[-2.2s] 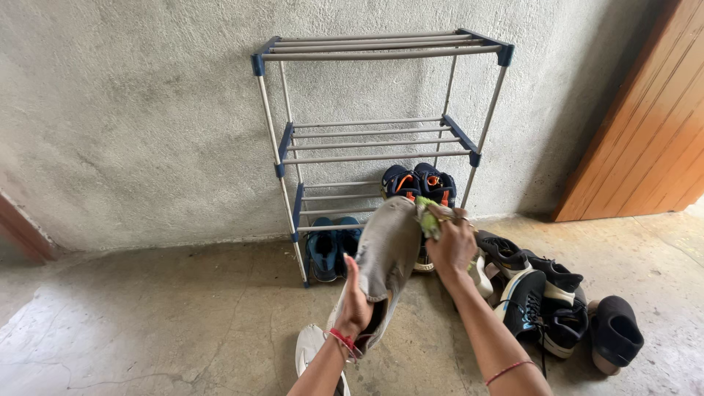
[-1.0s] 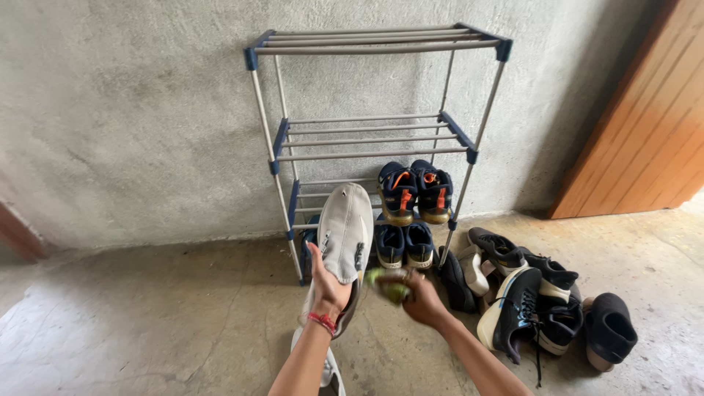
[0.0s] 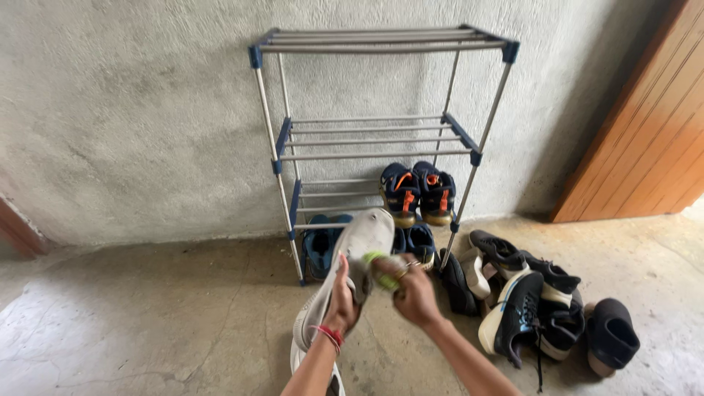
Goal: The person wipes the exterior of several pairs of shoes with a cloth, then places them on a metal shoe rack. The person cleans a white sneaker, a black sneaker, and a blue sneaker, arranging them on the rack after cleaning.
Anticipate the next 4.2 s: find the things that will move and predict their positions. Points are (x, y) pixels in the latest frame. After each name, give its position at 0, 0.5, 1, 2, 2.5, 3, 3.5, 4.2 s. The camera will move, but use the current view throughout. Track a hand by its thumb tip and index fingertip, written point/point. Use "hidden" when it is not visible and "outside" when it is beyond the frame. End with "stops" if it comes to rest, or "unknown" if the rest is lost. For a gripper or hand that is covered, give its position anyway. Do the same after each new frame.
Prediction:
light grey sneaker: (350, 264) (351, 278) (349, 282) (372, 266) (345, 255) (366, 246) (384, 314) (392, 327)
green and white cloth: (381, 272) (402, 241) (401, 228) (399, 242) (378, 327) (398, 290) (409, 287) (412, 300)
left hand: (340, 257)/(347, 252) (374, 279)/(374, 267) (384, 287)/(378, 266) (362, 261)/(383, 262) (324, 251)/(341, 240) (342, 248)/(366, 244) (394, 297)/(386, 316) (383, 306)/(390, 313)
right hand: (398, 290)/(379, 267) (405, 256)/(397, 235) (409, 250)/(386, 227) (410, 267)/(403, 232) (371, 339)/(374, 306) (385, 294)/(399, 282) (398, 293)/(418, 292) (408, 297)/(408, 283)

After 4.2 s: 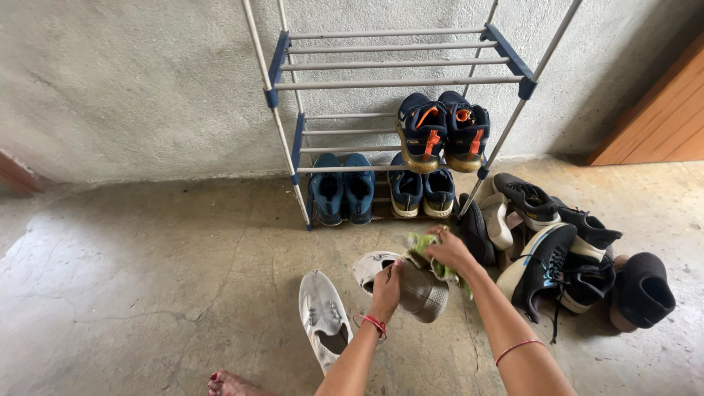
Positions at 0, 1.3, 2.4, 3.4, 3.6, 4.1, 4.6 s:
light grey sneaker: (407, 284) (404, 240) (355, 244) (341, 228) (341, 242) (332, 224) (359, 225)
green and white cloth: (431, 255) (387, 244) (393, 259) (367, 230) (360, 232) (354, 210) (413, 243)
left hand: (398, 262)/(405, 268) (367, 247)/(377, 249) (330, 244)/(338, 244) (359, 235)/(345, 237) (342, 227)/(359, 234) (327, 211)/(347, 200) (334, 201)/(344, 196)
right hand: (427, 253)/(426, 235) (389, 258)/(379, 235) (389, 268)/(392, 245) (364, 235)/(367, 228) (363, 243)/(359, 230) (370, 228)/(347, 201) (431, 267)/(409, 240)

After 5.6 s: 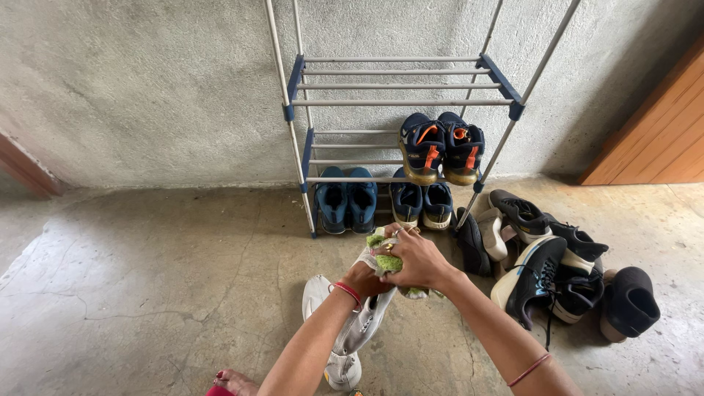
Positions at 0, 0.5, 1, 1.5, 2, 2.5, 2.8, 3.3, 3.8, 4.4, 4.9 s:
light grey sneaker: (368, 306) (390, 249) (337, 251) (338, 242) (339, 233) (341, 224) (347, 231) (390, 239) (362, 168) (353, 156) (350, 152)
green and white cloth: (384, 254) (410, 237) (400, 242) (412, 228) (402, 268) (390, 280) (399, 293) (418, 274) (384, 203) (359, 184) (374, 163)
left hand: (399, 276)/(407, 262) (366, 241)/(392, 231) (355, 228)/(371, 233) (364, 225)/(368, 230) (379, 219)/(378, 237) (385, 228)/(384, 238) (382, 227)/(384, 247) (363, 193)/(383, 204) (333, 172)/(355, 184) (314, 164)/(333, 175) (348, 163)/(350, 182)
right hand: (383, 280)/(376, 256) (408, 242)/(407, 222) (403, 257)/(392, 234) (416, 240)/(407, 225) (385, 269)/(396, 247) (373, 275)/(400, 235) (399, 255)/(402, 252) (421, 243)/(419, 235) (392, 177)/(388, 167) (373, 160)/(370, 154) (377, 169)/(376, 159)

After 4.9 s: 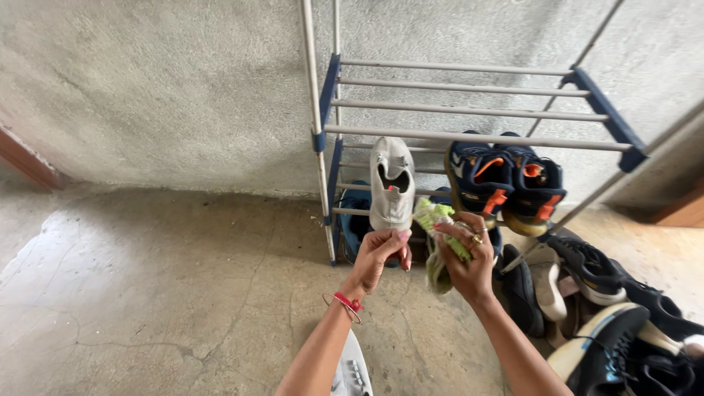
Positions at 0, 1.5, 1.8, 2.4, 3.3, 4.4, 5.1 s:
light grey sneaker: (351, 372) (351, 372) (351, 372) (351, 372) (348, 370) (384, 346) (468, 294)
green and white cloth: (437, 231) (533, 363) (461, 355) (407, 379) outside outside (468, 377)
left hand: (404, 232)/(403, 257) (501, 339)/(493, 353) (439, 341)/(433, 355) (377, 340)/(376, 358) (350, 350)/(344, 348) (350, 335)/(363, 336) (447, 311)/(424, 278)
right hand: (440, 239)/(440, 227) (517, 362)/(520, 348) (450, 354)/(448, 343) (391, 368)/(390, 356) (366, 388)/(374, 372) (403, 374)/(411, 362) (489, 332)/(499, 313)

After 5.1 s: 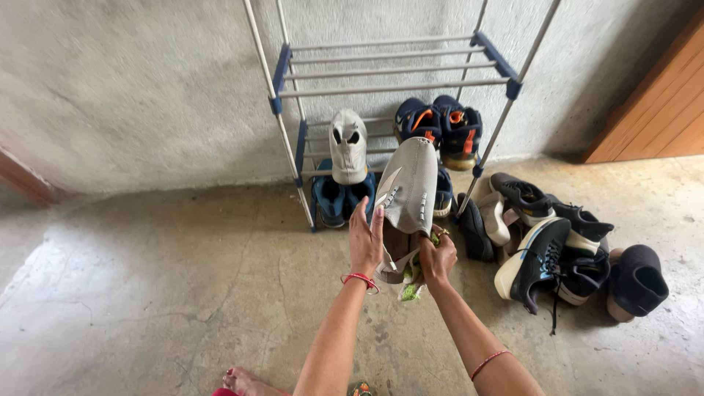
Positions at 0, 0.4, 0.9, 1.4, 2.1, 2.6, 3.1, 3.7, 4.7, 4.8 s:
light grey sneaker: (404, 209) (404, 193) (386, 209) (384, 204) (372, 221) (368, 231) (366, 226) (364, 235) (375, 220) (373, 217)
green and white cloth: (414, 275) (412, 272) (396, 290) (379, 200) (447, 172) (392, 196) (405, 180) (420, 166) (409, 194) (405, 198)
left hand: (379, 210)/(366, 198) (399, 206)/(410, 219) (362, 201)/(364, 208) (360, 207)/(387, 200) (375, 207)/(377, 241) (382, 214)/(391, 245) (372, 221)/(382, 239) (357, 222)/(361, 210) (341, 213)/(377, 202) (337, 212)/(376, 200)
right hand: (424, 237)/(433, 225) (427, 229)/(436, 217) (404, 249)/(412, 233) (401, 227)/(392, 197) (447, 188)/(439, 169) (411, 217)/(392, 202) (410, 209)/(392, 190) (426, 180)/(413, 156) (415, 216)/(408, 180) (408, 227)/(406, 191)

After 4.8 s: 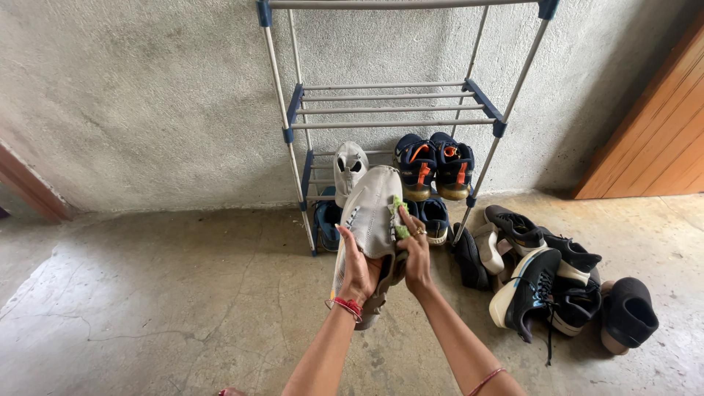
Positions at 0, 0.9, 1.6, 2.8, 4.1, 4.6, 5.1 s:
light grey sneaker: (370, 233) (365, 232) (359, 249) (380, 228) (363, 222) (359, 224) (366, 223)
green and white cloth: (399, 219) (418, 240) (395, 212) (455, 192) (378, 244) (396, 185) (407, 162)
left hand: (338, 227)/(373, 220) (351, 229)/(361, 226) (385, 247)/(384, 272) (342, 229)/(375, 217) (332, 217)/(355, 212) (335, 209)/(362, 207) (336, 215)/(353, 208)
right hand: (401, 245)/(400, 213) (432, 256)/(419, 238) (401, 231)/(389, 211) (458, 206)/(459, 179) (403, 263)/(376, 255) (405, 222)/(388, 201) (409, 196)/(389, 172)

